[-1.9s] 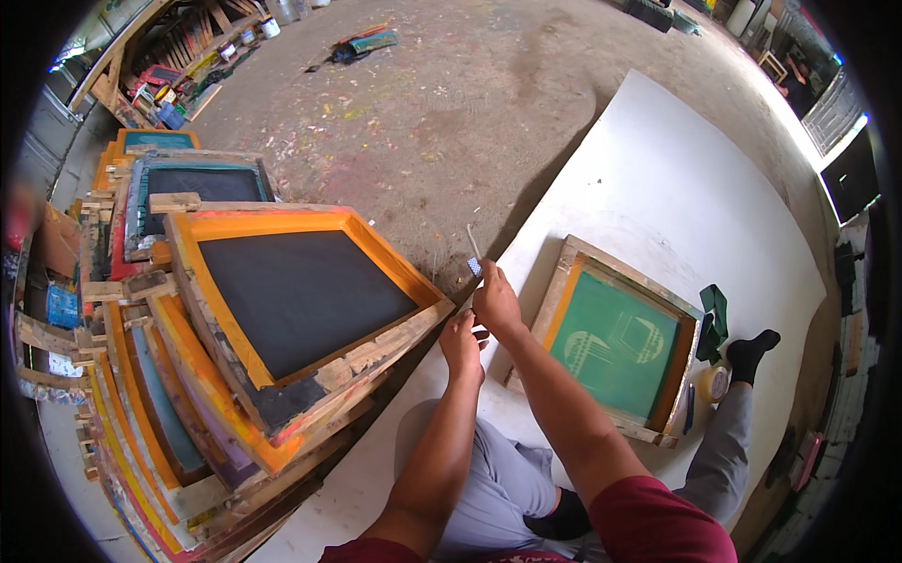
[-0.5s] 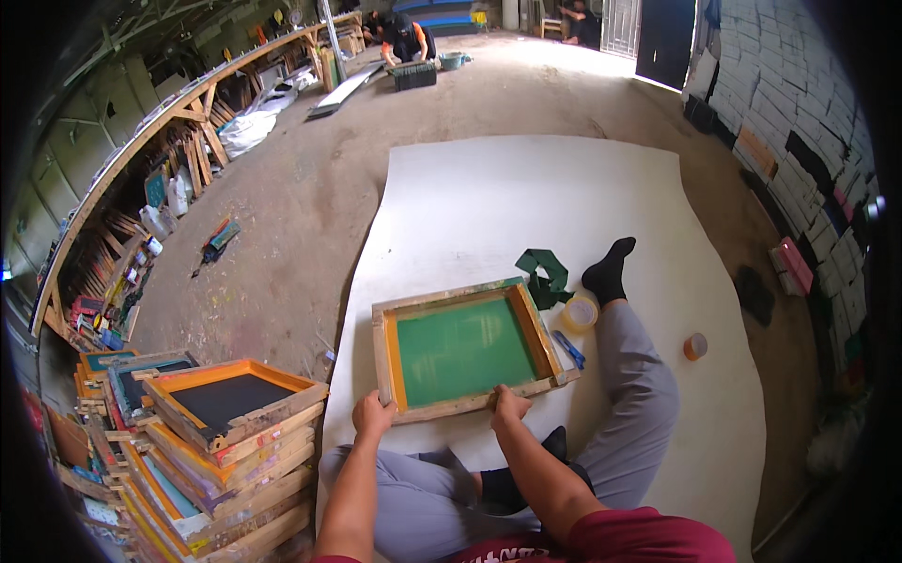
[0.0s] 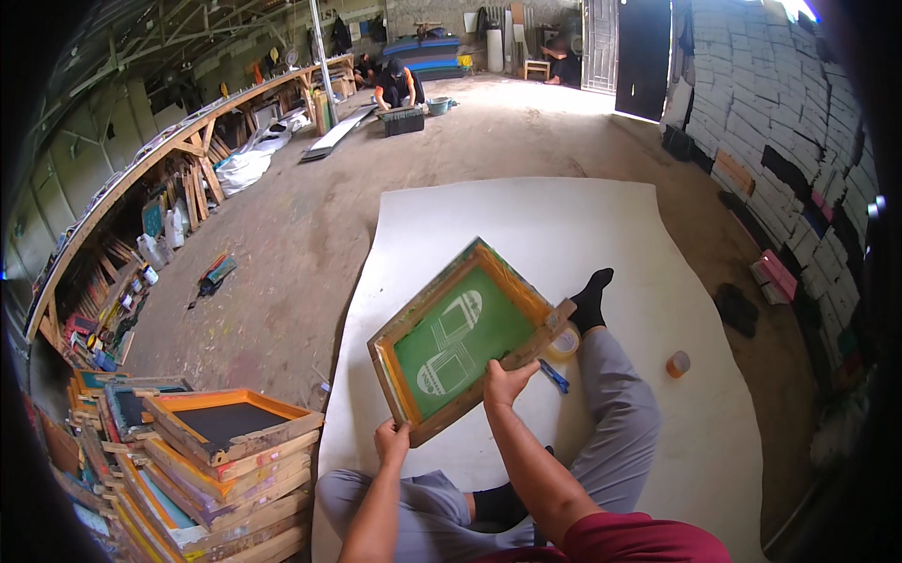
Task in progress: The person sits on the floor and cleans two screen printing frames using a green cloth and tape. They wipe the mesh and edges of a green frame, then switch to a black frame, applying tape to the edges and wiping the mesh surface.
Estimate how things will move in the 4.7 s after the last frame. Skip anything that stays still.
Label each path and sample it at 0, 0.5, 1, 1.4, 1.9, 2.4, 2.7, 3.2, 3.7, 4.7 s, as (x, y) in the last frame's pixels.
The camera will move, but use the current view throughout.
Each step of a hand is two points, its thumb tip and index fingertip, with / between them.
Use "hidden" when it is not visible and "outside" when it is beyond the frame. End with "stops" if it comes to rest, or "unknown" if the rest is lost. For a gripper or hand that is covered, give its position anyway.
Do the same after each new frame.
wooden screen frame with green mesh: (459, 342) (427, 321) (420, 371) (457, 382) (464, 382) (457, 338) (415, 320) (356, 317) (240, 335) (219, 399)
left hand: (409, 420)/(403, 423) (412, 376)/(406, 374) (292, 362)/(313, 347) (345, 437)/(350, 410) (372, 452)/(368, 411) (403, 409)/(374, 390) (382, 362)/(361, 359) (338, 375)/(309, 350) (245, 411)/(212, 397) (270, 445)/(228, 442)
right hand: (493, 358)/(525, 352) (490, 348)/(514, 319) (506, 386)/(519, 356) (526, 392)/(539, 376) (542, 382)/(548, 371) (521, 297)/(529, 281) (456, 331)/(473, 302) (376, 412)/(383, 392) (314, 411)/(316, 394) (310, 423)/(301, 408)

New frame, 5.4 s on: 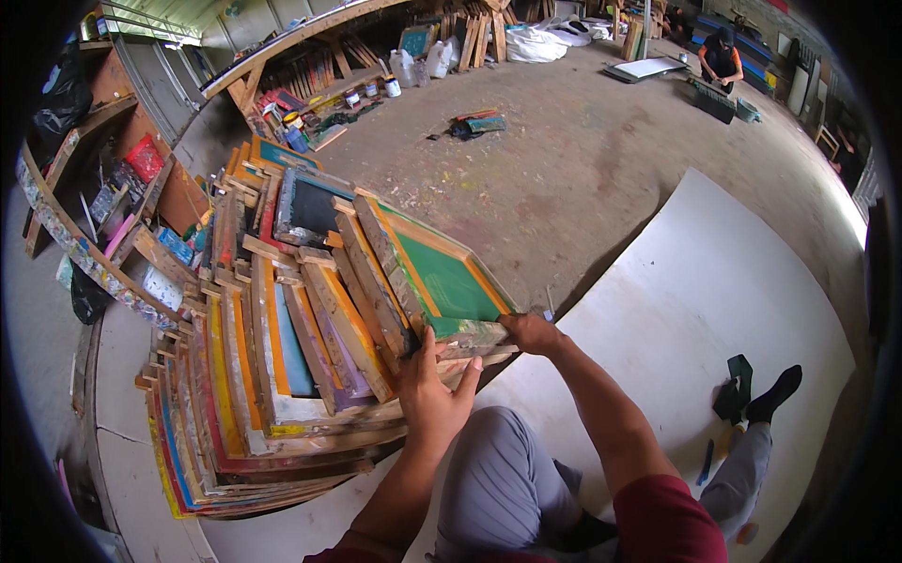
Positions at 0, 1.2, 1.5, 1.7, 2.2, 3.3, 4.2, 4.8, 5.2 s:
wooden screen frame with black mesh and teal border: (316, 205) (316, 205) (316, 205) (316, 205) (337, 201) (384, 160) (548, 143) (656, 271) (649, 353)
left hand: (477, 363)/(429, 327) (568, 301)/(551, 281) (554, 187)/(545, 181) (505, 143)/(490, 141) (301, 227)/(269, 219) (379, 147)/(362, 154) (566, 202)/(532, 186) (541, 235)/(542, 238) (558, 371)/(555, 366)
right hand: (507, 338)/(504, 325) (565, 306)/(556, 267) (542, 199)/(534, 163) (487, 152)/(484, 125) (359, 201)/(357, 182) (440, 187)/(441, 173) (556, 219)/(549, 221) (686, 355)/(689, 354) (677, 415)/(692, 403)

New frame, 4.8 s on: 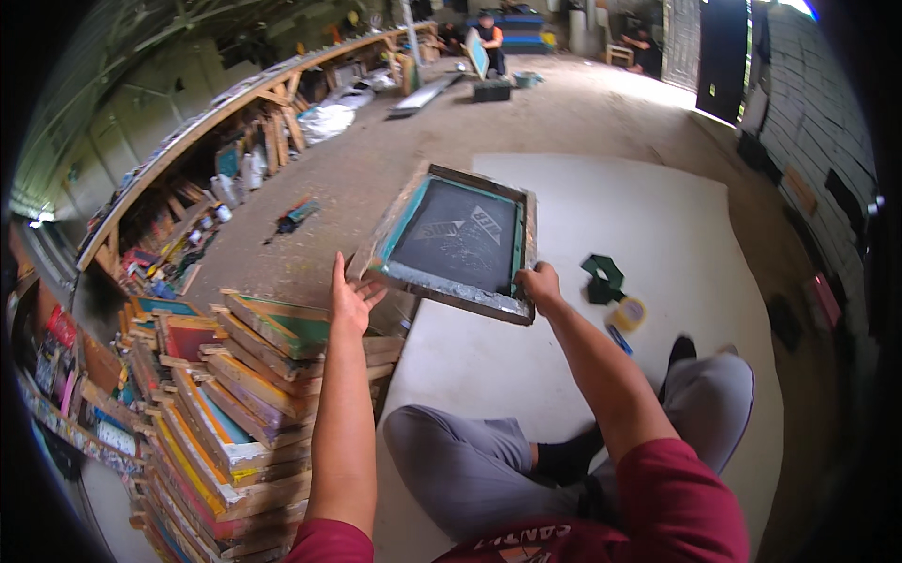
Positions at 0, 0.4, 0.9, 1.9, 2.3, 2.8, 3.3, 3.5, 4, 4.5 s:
wooden screen frame with black mesh and teal border: (455, 239) (499, 300) (514, 328) stops
roll of clear yellowish tape: (627, 314) (627, 314) (627, 314) (633, 311) (632, 307) (581, 309) (559, 324) (552, 323) (553, 325) (547, 330)
left hand: (340, 257)/(352, 263) (434, 355)/(433, 355) (468, 385)/(455, 389) (513, 353)/(505, 344) (548, 336)/(542, 328) (582, 298)/(569, 289) (550, 302)/(544, 306) (540, 296)/(537, 301) (528, 306)/(519, 312) (513, 321)/(511, 327)
right hand: (516, 277)/(523, 276) (558, 326)/(568, 310) (567, 358)/(578, 333) (606, 318)/(614, 306) (615, 310)/(618, 313) (575, 301)/(573, 306) (546, 312)/(548, 311) (539, 325)/(539, 305) (542, 344)/(555, 312) (543, 349)/(548, 322)

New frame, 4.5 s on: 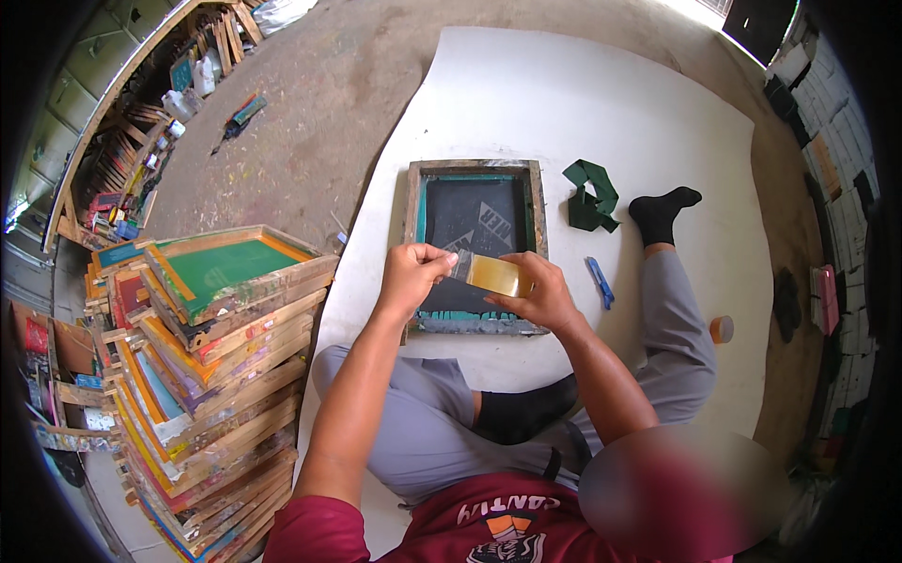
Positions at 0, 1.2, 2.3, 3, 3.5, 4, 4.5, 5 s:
roll of clear yellowish tape: (499, 276) (573, 320) (565, 317) (576, 313) stops
blue utility knife: (600, 281) (600, 281) (600, 281) (600, 281) (601, 280) (559, 316) (545, 317) (547, 317)
strip of clear tape: (461, 266) (484, 321) stops
left hand: (455, 256)/(452, 262) (415, 315)/(410, 317) stops
right hand: (492, 299)/(502, 263) (568, 335)/(570, 308) (563, 332)/(563, 308) (535, 332)/(551, 299) (594, 281)/(609, 275) (562, 325)/(568, 305) (548, 333)/(551, 310) (547, 337)/(550, 313)

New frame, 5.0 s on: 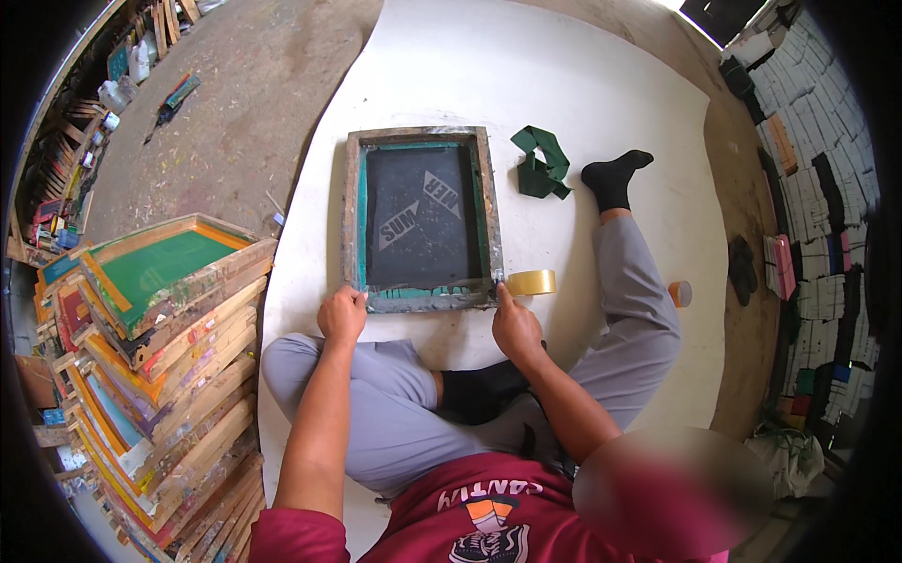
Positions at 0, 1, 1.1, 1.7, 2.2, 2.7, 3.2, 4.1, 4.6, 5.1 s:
roll of clear yellowish tape: (531, 283) (524, 294) (523, 294) (564, 230) stops
blue utility knife: (500, 289) (542, 286) (541, 286) (565, 242) (570, 260) stops
strip of clear tape: (434, 294) (432, 297) (431, 296) (424, 293) (422, 296) (424, 282) (432, 285) (454, 289) (443, 287) (438, 286)
left hand: (364, 294)/(356, 300) (363, 298)/(355, 305) (362, 299)/(354, 305) (355, 292)/(347, 297) (363, 298)/(354, 301) (357, 284)/(351, 289) (366, 283)/(361, 289) (388, 295)/(381, 300) (380, 301)/(373, 300) (375, 298)/(365, 287)
right hand: (501, 309)/(502, 284) (534, 299)/(546, 291) (534, 301)/(545, 292) (553, 255)/(571, 236) (475, 286)/(476, 275) (489, 281)/(491, 275) (499, 282)/(500, 278) (519, 278)/(523, 280) (508, 278)/(512, 274) (501, 275)/(511, 265)

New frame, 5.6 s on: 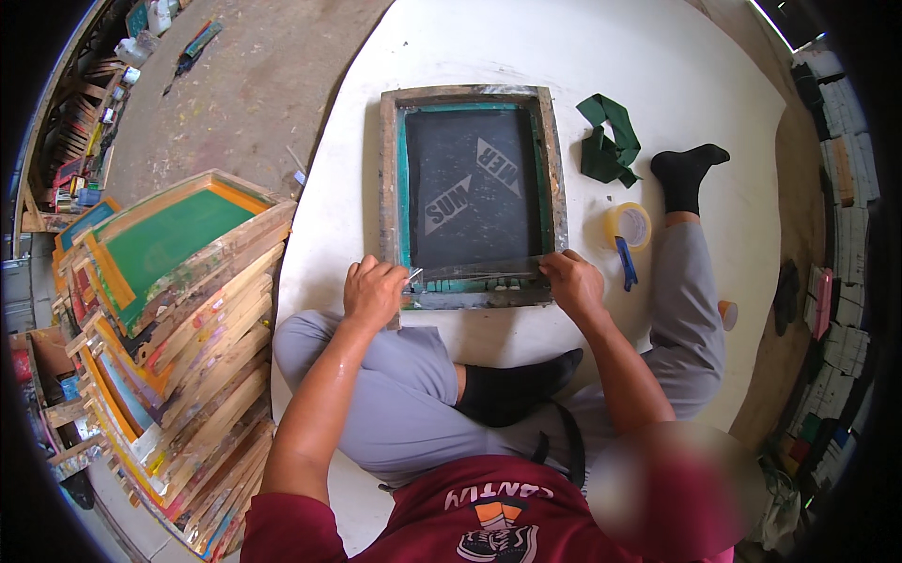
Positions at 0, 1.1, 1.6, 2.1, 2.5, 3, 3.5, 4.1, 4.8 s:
left hand: (405, 280)/(404, 278) (407, 287)/(406, 286) (408, 287)/(407, 287) (410, 287)/(408, 287) (409, 287)/(407, 287) (409, 287)/(408, 287) (410, 284)/(407, 284) (408, 279)/(407, 278) (444, 291)/(438, 272)
right hand: (549, 268)/(545, 265) (548, 280)/(543, 280) (548, 279)/(547, 284) (547, 279)/(546, 283) (548, 279)/(547, 283) (549, 279)/(546, 282) (548, 280)/(546, 281) (546, 278)/(545, 278) (516, 294)/(519, 277)

